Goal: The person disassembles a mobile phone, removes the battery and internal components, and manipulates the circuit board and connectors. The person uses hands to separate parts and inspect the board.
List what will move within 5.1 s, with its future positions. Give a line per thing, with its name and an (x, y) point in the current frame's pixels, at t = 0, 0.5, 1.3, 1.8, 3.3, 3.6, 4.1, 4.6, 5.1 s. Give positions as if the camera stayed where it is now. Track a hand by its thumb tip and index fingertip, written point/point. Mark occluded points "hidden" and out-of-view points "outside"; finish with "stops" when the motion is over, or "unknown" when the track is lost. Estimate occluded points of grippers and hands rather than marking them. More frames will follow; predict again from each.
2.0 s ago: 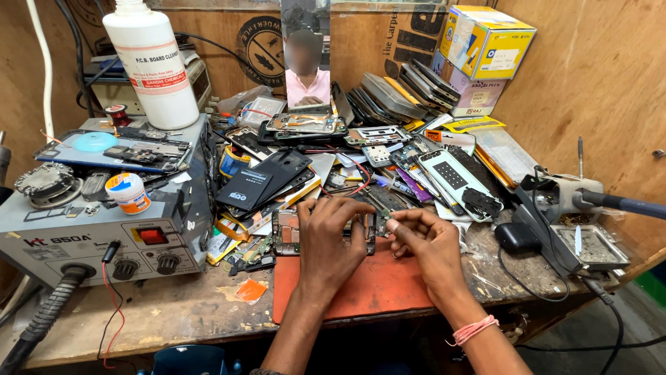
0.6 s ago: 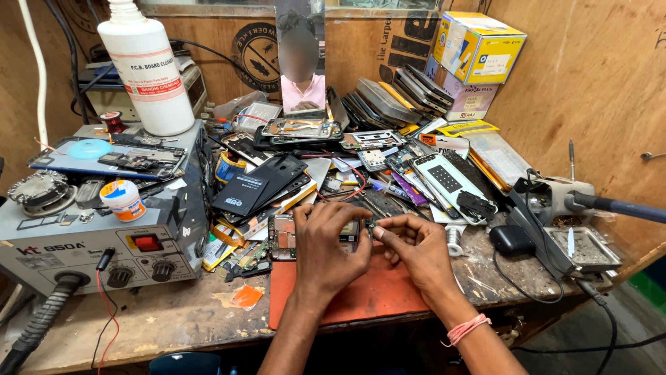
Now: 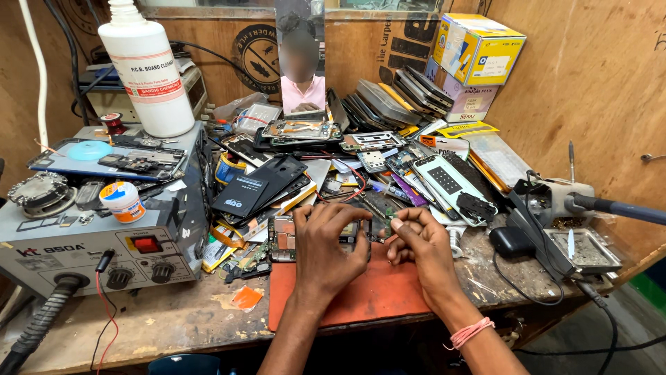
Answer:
small green circuit board: (387, 227) (376, 230) (377, 228) (378, 228) (376, 225) (372, 228) (368, 232) stops
left hand: (361, 232)/(366, 221) (365, 234)/(367, 219) (362, 230)/(363, 222) (367, 242)/(370, 221) (354, 221)/(361, 209) (354, 220)/(360, 209) (354, 221)/(361, 210) (353, 221)/(363, 217) (354, 222)/(361, 216)
right hand: (396, 222)/(395, 217) (384, 235)/(379, 224) (391, 227)/(390, 215) (392, 226)/(383, 215) (380, 238)/(379, 223) (382, 236)/(377, 225) (374, 238)/(373, 230) stops

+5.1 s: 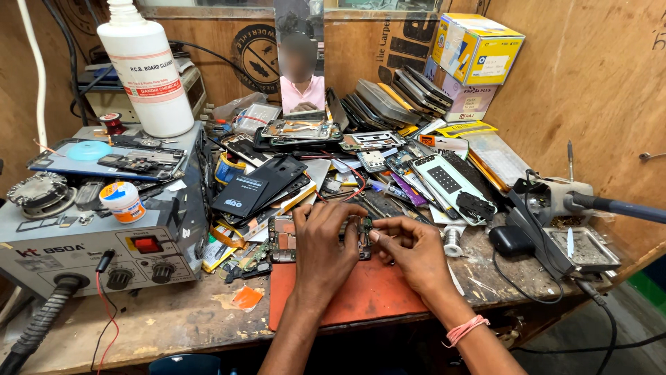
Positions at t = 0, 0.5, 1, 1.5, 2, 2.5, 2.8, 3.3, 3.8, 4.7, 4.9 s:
left hand: (353, 221)/(361, 215) (356, 220)/(363, 215) (358, 221)/(363, 216) (364, 229)/(363, 218) (363, 228)/(362, 215) (364, 228)/(366, 215) (364, 230)/(368, 219) (364, 236)/(364, 231) (362, 234)/(362, 227) (368, 229)/(369, 211) (369, 229)/(370, 213)

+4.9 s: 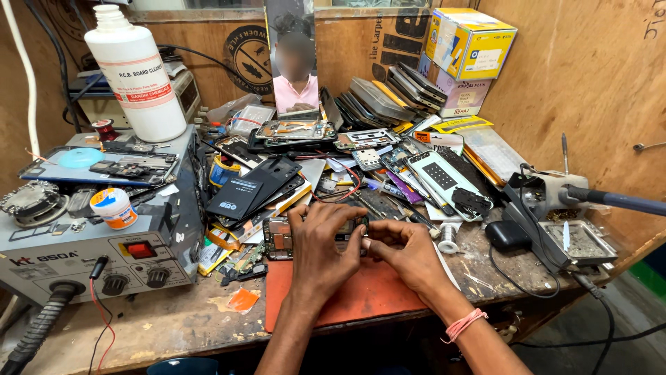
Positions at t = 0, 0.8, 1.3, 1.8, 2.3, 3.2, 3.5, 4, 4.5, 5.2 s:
opened phone chassis: (316, 237) (318, 234) (339, 233) (348, 221) stops
small green circuit board: (364, 230) (365, 223) (380, 221) (372, 225) (366, 226) (366, 226) (364, 228) (364, 229) (368, 225) (368, 223)
left hand: (362, 229)/(363, 213) (361, 223)/(358, 206) (370, 247)/(365, 214) (359, 242)/(362, 226) (363, 238)/(357, 222) (364, 237)/(356, 226) (367, 237)/(355, 227) (367, 235)/(355, 229) (354, 219)/(346, 224) (355, 217)/(356, 217)
right hand: (366, 243)/(362, 231) (370, 238)/(368, 221) (388, 222)/(383, 214) (394, 224)/(378, 208) (384, 231)/(378, 213) (384, 231)/(378, 211) (383, 233)/(378, 214) (382, 234)/(377, 216) (380, 235)/(375, 216) (384, 229)/(378, 220)

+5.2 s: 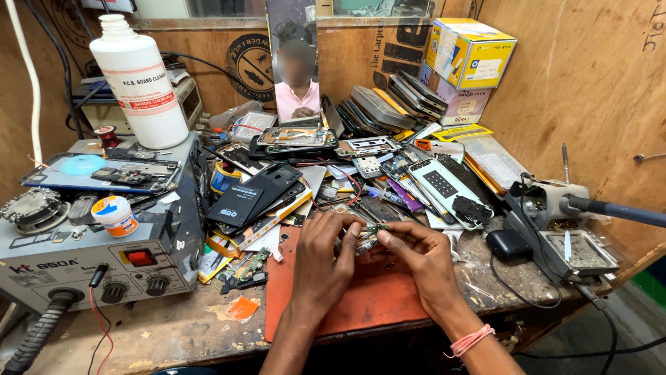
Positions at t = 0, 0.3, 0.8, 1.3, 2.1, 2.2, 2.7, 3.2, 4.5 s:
small green circuit board: (370, 232) (371, 233) (365, 245) (365, 248) (368, 249) (368, 250) (363, 253) (369, 257) (379, 251)
left hand: (358, 226)/(359, 226) (360, 228)/(360, 223) (342, 228)/(349, 230) (355, 231)/(360, 227) (362, 238)/(370, 233) (365, 239)/(370, 232) (355, 230)/(362, 229) (350, 234)/(353, 232) (370, 263)/(362, 251)

